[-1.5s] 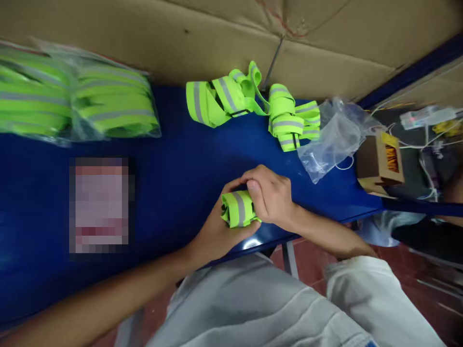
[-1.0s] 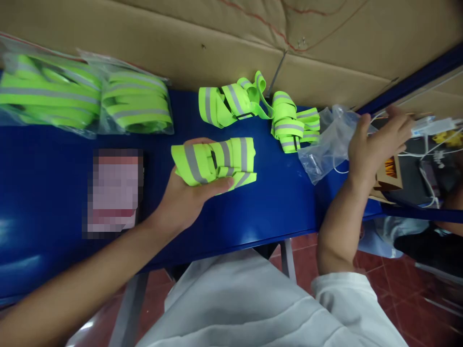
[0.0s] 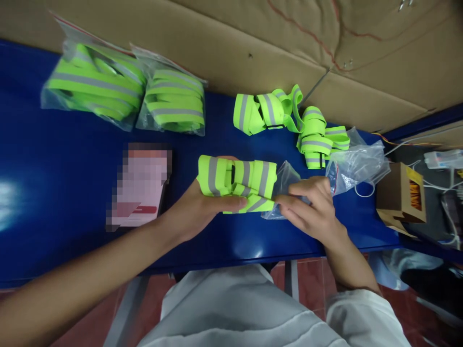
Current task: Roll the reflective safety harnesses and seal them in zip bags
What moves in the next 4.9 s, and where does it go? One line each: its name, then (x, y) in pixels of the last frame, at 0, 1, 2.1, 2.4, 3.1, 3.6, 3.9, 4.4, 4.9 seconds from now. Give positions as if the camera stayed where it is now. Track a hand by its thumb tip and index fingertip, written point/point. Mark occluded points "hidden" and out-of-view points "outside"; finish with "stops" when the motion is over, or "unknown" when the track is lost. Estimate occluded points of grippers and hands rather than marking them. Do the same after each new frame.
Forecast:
neon yellow reflective harness: (237, 184) (245, 187) (255, 200) (258, 200) (262, 203) (265, 193) (266, 194) (269, 196) (272, 191)
clear plastic zip bag: (287, 188) (290, 184) (275, 176) (282, 185) (284, 186) (280, 177) (279, 178) (282, 182) (282, 178)
left hand: (252, 201)/(242, 166) (255, 207)/(244, 174) (260, 217)/(271, 183) (254, 210)/(269, 185) (258, 233)/(275, 206) (261, 217)/(265, 208) (258, 213)/(268, 207) (261, 221)/(270, 204) (254, 213)/(267, 194)
right hand: (281, 203)/(276, 201) (273, 211)/(265, 206) (263, 215)/(266, 221) (259, 225)/(261, 234) (271, 213)/(276, 220) (261, 213)/(277, 209) (258, 221)/(267, 200) (264, 217)/(264, 205) (263, 226)/(267, 207)

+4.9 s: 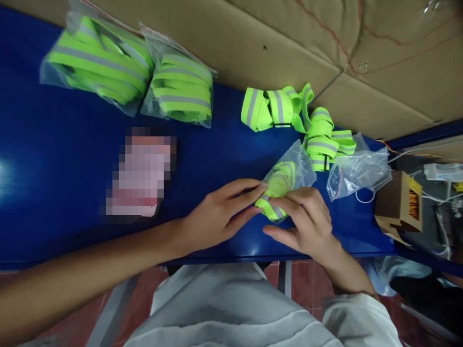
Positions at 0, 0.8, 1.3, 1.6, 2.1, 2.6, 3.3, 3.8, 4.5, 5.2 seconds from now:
neon yellow reflective harness: (277, 190) (279, 191) (273, 185) (266, 187) (269, 181) (268, 179) (264, 181) (263, 176) (264, 178) (251, 180)
clear plastic zip bag: (287, 177) (287, 177) (277, 169) (268, 173) (274, 171) (273, 170) (264, 173) (264, 171) (263, 174) (251, 180)
left hand: (257, 210)/(272, 192) (258, 207)/(271, 198) (257, 207)/(255, 207) (264, 218)/(261, 193) (254, 198)/(256, 188) (260, 203)/(255, 186) (263, 215)/(258, 192) (255, 198)/(258, 190) (255, 224)/(261, 233) (256, 225)/(261, 230)
right hand: (266, 224)/(271, 205) (278, 206)/(275, 197) (278, 203)/(273, 198) (270, 198)/(268, 195) (254, 215)/(260, 192) (262, 206)/(265, 191) (271, 206)/(263, 202) (268, 207)/(266, 194) (265, 209)/(266, 205) (266, 203)/(267, 193)

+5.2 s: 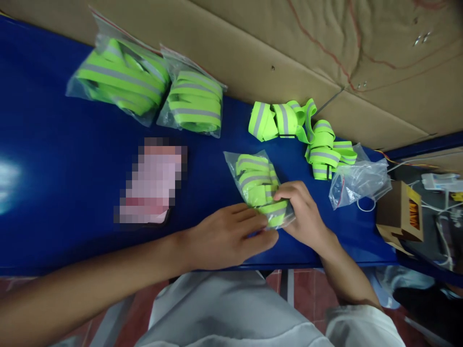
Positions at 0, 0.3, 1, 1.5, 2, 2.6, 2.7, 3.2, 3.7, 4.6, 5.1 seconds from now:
neon yellow reflective harness: (259, 188) (256, 177) (255, 192) (256, 229) (259, 232) (256, 223) (257, 222) (260, 229) (261, 233) (266, 242) (267, 249)
clear plastic zip bag: (258, 188) (255, 178) (253, 197) (256, 227) (259, 231) (256, 219) (257, 218) (259, 224) (260, 230) (264, 239) (266, 246)
left hand: (264, 233)/(269, 238) (258, 222)/(268, 221) (258, 217)/(281, 215) (266, 198)/(263, 195) (265, 194)/(270, 185) (255, 170)/(267, 180) (257, 172)/(266, 178) (267, 189)/(269, 188) (268, 194)/(271, 194) (265, 197)/(268, 199) (264, 204)/(261, 208)
right hand: (273, 211)/(274, 201) (275, 210)/(279, 195) (280, 225)/(281, 215) (286, 204)/(291, 197) (285, 195)/(284, 190) (292, 185)/(291, 194) (292, 185)/(293, 194) (286, 192)/(290, 195) (280, 197)/(280, 198) (275, 204)/(278, 202) (271, 212)/(272, 209)

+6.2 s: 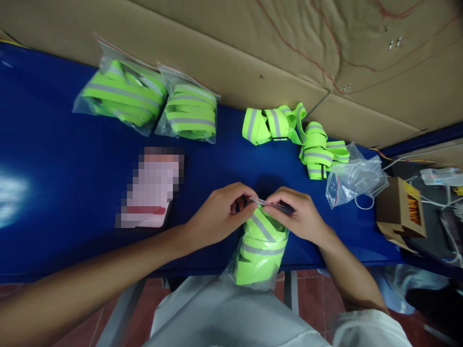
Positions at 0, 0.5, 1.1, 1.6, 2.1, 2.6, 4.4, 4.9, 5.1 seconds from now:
neon yellow reflective harness: (261, 246) (261, 247) (260, 251) (260, 254) (255, 242) (255, 244) (261, 213) (236, 150) (200, 98)
clear plastic zip bag: (260, 244) (259, 246) (259, 250) (259, 253) (254, 240) (253, 242) (261, 210) (237, 147) (200, 93)
left hand: (257, 203)/(258, 204) (255, 204)/(258, 208) (259, 208)/(258, 211) (259, 208)/(260, 211) (255, 197)/(253, 202) (259, 203)/(256, 206) (260, 197)/(252, 169) (243, 168)/(221, 132) (207, 111)/(174, 73)
right hand: (265, 210)/(266, 208) (265, 210)/(265, 209) (263, 212)/(265, 212) (263, 214)/(263, 213) (272, 206)/(271, 206) (270, 208)/(269, 207) (298, 187)/(288, 185) (325, 177)/(309, 165) (308, 194)/(297, 180)

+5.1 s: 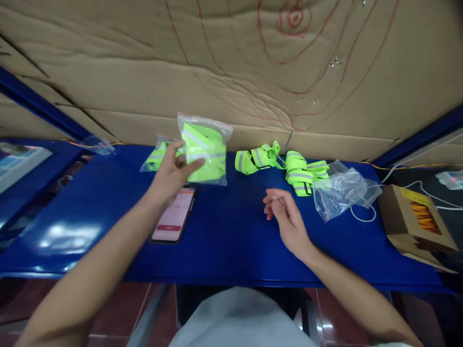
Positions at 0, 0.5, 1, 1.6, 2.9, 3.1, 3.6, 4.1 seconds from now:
neon yellow reflective harness: (205, 153) (183, 150) (178, 152) stops
clear plastic zip bag: (205, 150) (183, 147) (178, 150) stops
neon yellow reflective harness with black buckle: (258, 158) (258, 158) (259, 166) (248, 209) (251, 218) (254, 225) (255, 223) (254, 232)
left hand: (205, 160)/(190, 145) (201, 159)/(188, 139) (253, 175)/(250, 164) (236, 195)/(240, 194) (235, 218)/(245, 220) (237, 222)/(244, 225) (235, 223)/(244, 205) (239, 217)/(245, 208)
right hand: (275, 203)/(268, 194) (248, 230)/(243, 224) (253, 222)/(248, 218) (255, 218)/(258, 193) (255, 222)/(250, 201) (254, 220)/(258, 198) (256, 216)/(259, 194) (251, 225)/(251, 204)

